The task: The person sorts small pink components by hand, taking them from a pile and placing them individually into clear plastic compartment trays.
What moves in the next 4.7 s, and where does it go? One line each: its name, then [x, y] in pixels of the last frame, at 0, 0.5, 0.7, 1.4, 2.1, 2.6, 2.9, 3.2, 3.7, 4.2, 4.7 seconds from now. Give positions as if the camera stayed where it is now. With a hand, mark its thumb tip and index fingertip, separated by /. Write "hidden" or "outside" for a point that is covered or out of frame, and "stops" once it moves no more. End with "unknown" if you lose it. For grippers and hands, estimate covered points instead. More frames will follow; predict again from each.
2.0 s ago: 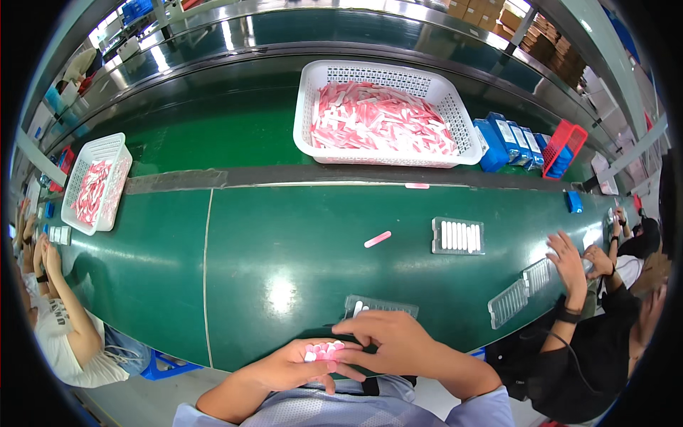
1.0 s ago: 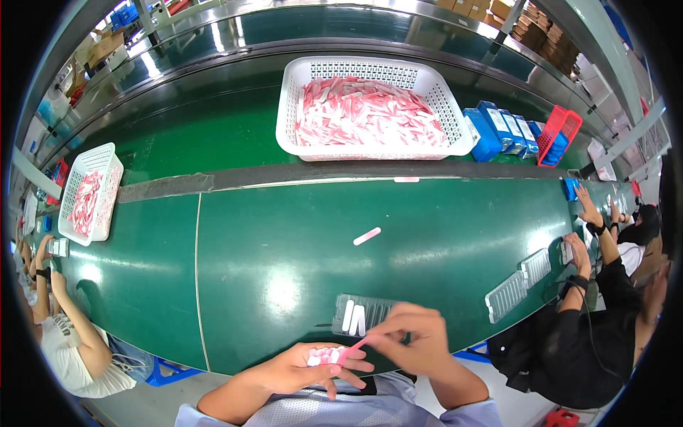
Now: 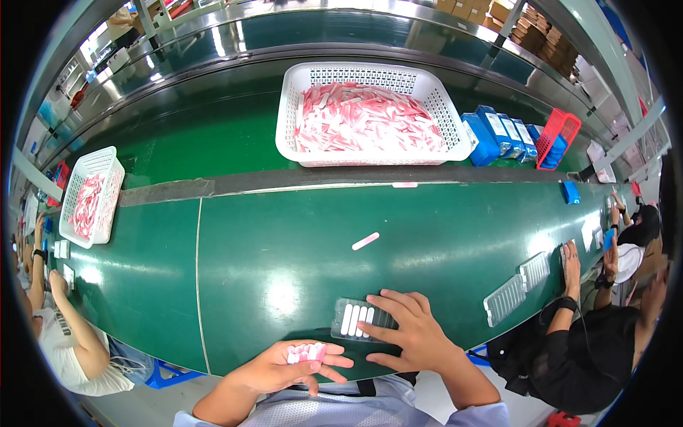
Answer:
bunch of pink and white pieces: [305, 352] [330, 357] [320, 352] [321, 352] [323, 352] [332, 358] [330, 355] [334, 355] [334, 358] [334, 355] [341, 360]
pink and white stick: hidden [378, 335] [394, 318] [378, 322] stops
pink and white stick: hidden hidden hidden hidden hidden [351, 351] [364, 353] [362, 357] [368, 350] stops
left hand: [320, 365]/[340, 348] [343, 369]/[365, 355] [336, 365]/[356, 350] [336, 365]/[356, 351] [339, 364]/[358, 351] [346, 370]/[367, 357] [344, 363]/[365, 358] [348, 364]/[367, 359] [353, 364]/[372, 360] [356, 369]/[369, 362] [358, 374]/[372, 364]
right hand: [372, 354]/[365, 325] [375, 344]/[378, 334] [401, 323]/[403, 320] [371, 327]/[375, 299] [391, 321]/[390, 301] [351, 359]/[348, 343] [373, 344]/[370, 342] [366, 352]/[363, 342] [353, 361]/[351, 351] [351, 356]/[345, 341] [350, 359]/[346, 343]

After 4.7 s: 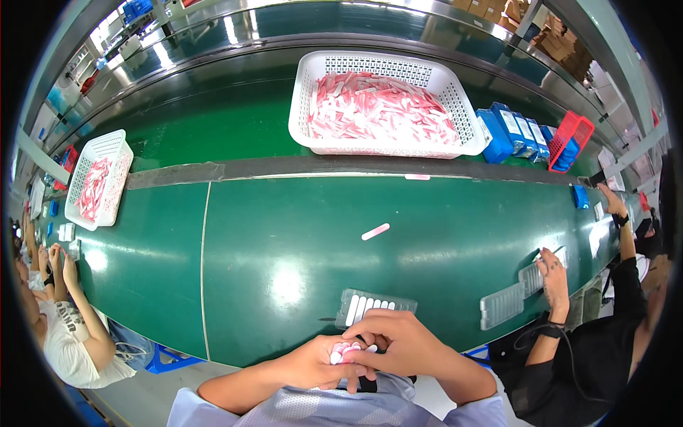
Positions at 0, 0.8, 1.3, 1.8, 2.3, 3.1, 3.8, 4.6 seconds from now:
bunch of pink and white pieces: [344, 352] [337, 343] [347, 350] [331, 339] [327, 341] [329, 349] [333, 311] [336, 317]
pink and white stick: [371, 348] [402, 317] [407, 316] [407, 316] [407, 316] [407, 316] hidden hidden
pink and white stick: hidden hidden [367, 344] [408, 325] [383, 283] [406, 297] [381, 351] [379, 366]
left hand: [360, 368]/[374, 358] [351, 360]/[367, 340] [361, 362]/[377, 359] [345, 349]/[358, 346] [340, 354]/[353, 348] [348, 364]/[353, 362] [349, 338]/[352, 287] [354, 339]/[353, 295]
right hand: [353, 352]/[350, 335] [401, 318]/[400, 307] [370, 344]/[373, 331] [421, 320]/[422, 317] [406, 296]/[409, 284] [413, 307]/[418, 299] [398, 346]/[403, 326] [386, 372]/[387, 369]

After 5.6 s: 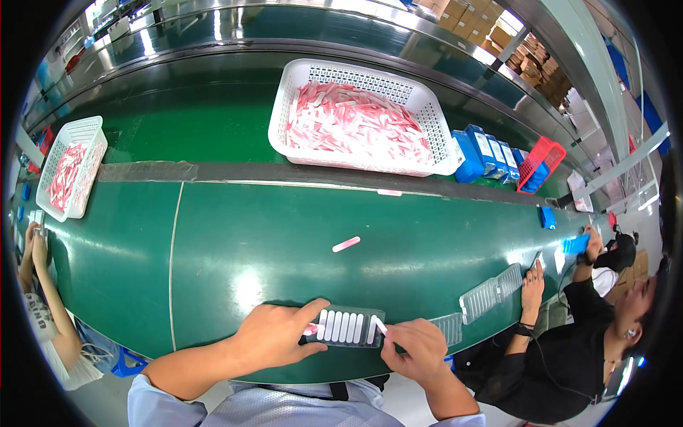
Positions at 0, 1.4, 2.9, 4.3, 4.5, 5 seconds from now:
bunch of pink and white pieces: [311, 330] [367, 268] [306, 352] [302, 365] [298, 359] [299, 355]
clear plastic slotted tray: [348, 327] [416, 273] [510, 245] hidden hidden hidden
clear plastic slotted tray: [479, 301] [486, 301] [427, 323] stops
pink and white stick: hidden hidden [326, 351] [334, 331] stops
left hand: [323, 347]/[324, 307] [380, 292]/[378, 251] [327, 356]/[339, 362] [315, 373]/[336, 353] [309, 368]/[322, 362] [318, 359]/[330, 369]
right hand: [387, 336]/[390, 336] [442, 337]/[474, 303] [332, 351]/[327, 344] [339, 369]/[327, 363] [338, 359]/[325, 349] [332, 360]/[322, 349]

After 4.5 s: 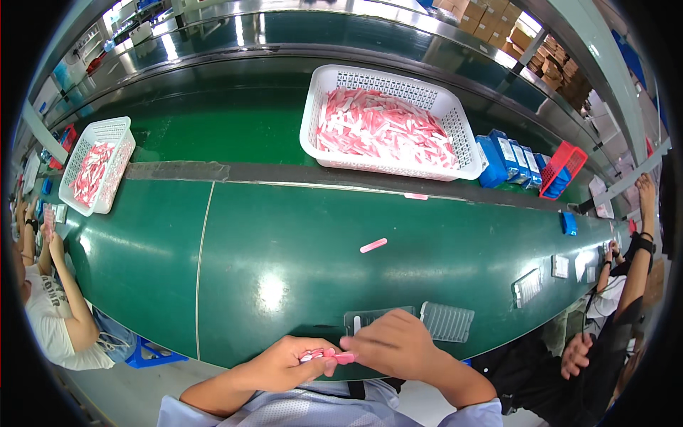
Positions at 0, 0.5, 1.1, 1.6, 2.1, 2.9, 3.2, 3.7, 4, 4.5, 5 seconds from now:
bunch of pink and white pieces: [321, 355] [323, 351] [323, 350] [321, 344] [328, 345] [335, 341] [331, 342] [329, 341] [338, 340] [328, 342] [329, 343]
pink and white stick: [345, 358] [347, 354] [369, 328] stops
pink and white stick: hidden hidden hidden hidden [381, 310] [359, 345] [399, 310] [368, 347] [360, 341] [379, 324] [371, 325]
left hand: [331, 364]/[344, 359] [341, 355]/[351, 366] [334, 353]/[350, 353] [332, 347]/[347, 341] [337, 349]/[352, 344] [350, 338]/[360, 345] [346, 343]/[355, 349] [344, 341]/[353, 347] [353, 342]/[364, 342] [341, 344]/[349, 346] [342, 345]/[349, 351]
right hand: [360, 356]/[349, 345] [354, 357]/[346, 345] [379, 328]/[375, 322] [369, 330]/[360, 308] [389, 314]/[387, 313] [370, 330]/[367, 332] [412, 300]/[409, 299] [378, 337]/[379, 333] [370, 331]/[378, 333] [383, 324]/[382, 314] [375, 328]/[373, 302]

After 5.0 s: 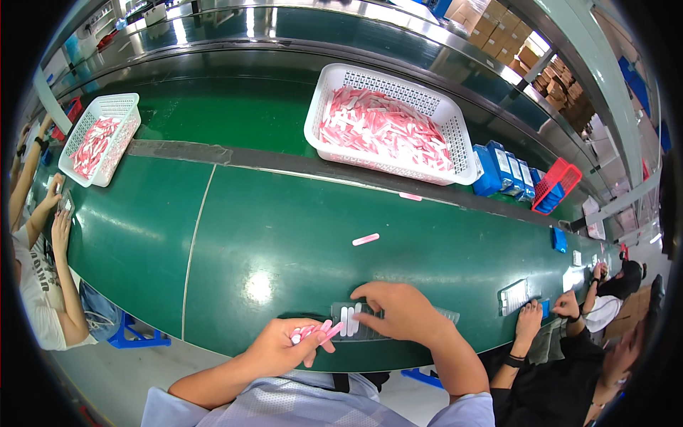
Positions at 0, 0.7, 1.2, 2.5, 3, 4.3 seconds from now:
bunch of pink and white pieces: [314, 332] [330, 339] [330, 347] [345, 343] [337, 346] [344, 350]
pink and white stick: hidden [354, 336] [355, 343] [363, 313] [364, 319] [361, 322]
left hand: [327, 335]/[333, 342] [349, 342]/[356, 344] [350, 350]/[359, 346] [352, 345]/[360, 329] [344, 346]/[358, 329] [353, 352]/[365, 334]
right hand: [360, 322]/[359, 296] [361, 339]/[359, 330] [365, 345]/[362, 338] [391, 346]/[376, 318] [390, 346]/[384, 327] [390, 354]/[386, 330]

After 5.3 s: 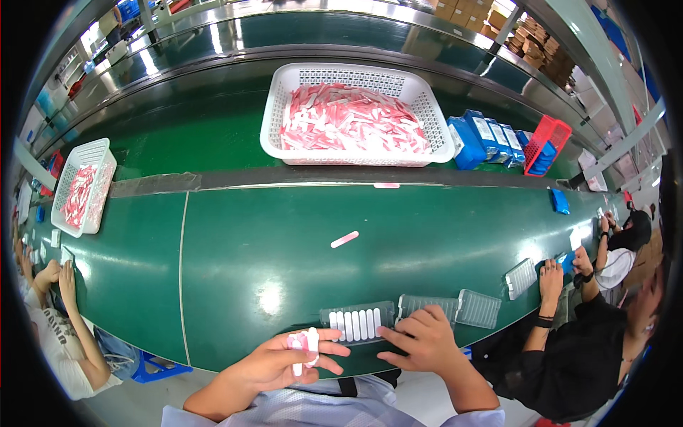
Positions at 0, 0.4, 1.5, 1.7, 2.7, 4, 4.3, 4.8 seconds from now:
bunch of pink and white pieces: [304, 346] [339, 359] [307, 343] [321, 335] [332, 280] [379, 306] [321, 306] [309, 345]
clear plastic slotted tray: [357, 322] [357, 322] [357, 322] [358, 323] [369, 273] [442, 230] stops
clear plastic slotted tray: [427, 312] [427, 312] [427, 312] [427, 312] [427, 312] [381, 309] [358, 314] [340, 310]
clear plastic slotted tray: [478, 309] [478, 309] [478, 309] [478, 309] [478, 308] [428, 307] [413, 306] [411, 307]
clear plastic slotted tray: [521, 278] [521, 278] [521, 278] [521, 278] [521, 278] [487, 300] [472, 302] [464, 306]
pink and white stick: hidden [358, 354] [394, 325] [382, 321] hidden hidden hidden hidden
left hand: [318, 354]/[339, 336] [354, 370]/[376, 364] [332, 348]/[333, 337] [339, 344]/[337, 318] [349, 300]/[342, 256] [378, 329]/[377, 295] [340, 328]/[349, 308] [327, 355]/[348, 345]
right hand: [385, 351]/[385, 332] [356, 360]/[355, 342] [400, 327]/[396, 318] [388, 323]/[373, 294] [455, 329]/[484, 294] [453, 325]/[459, 303] [433, 326]/[444, 304] [340, 346]/[332, 332]

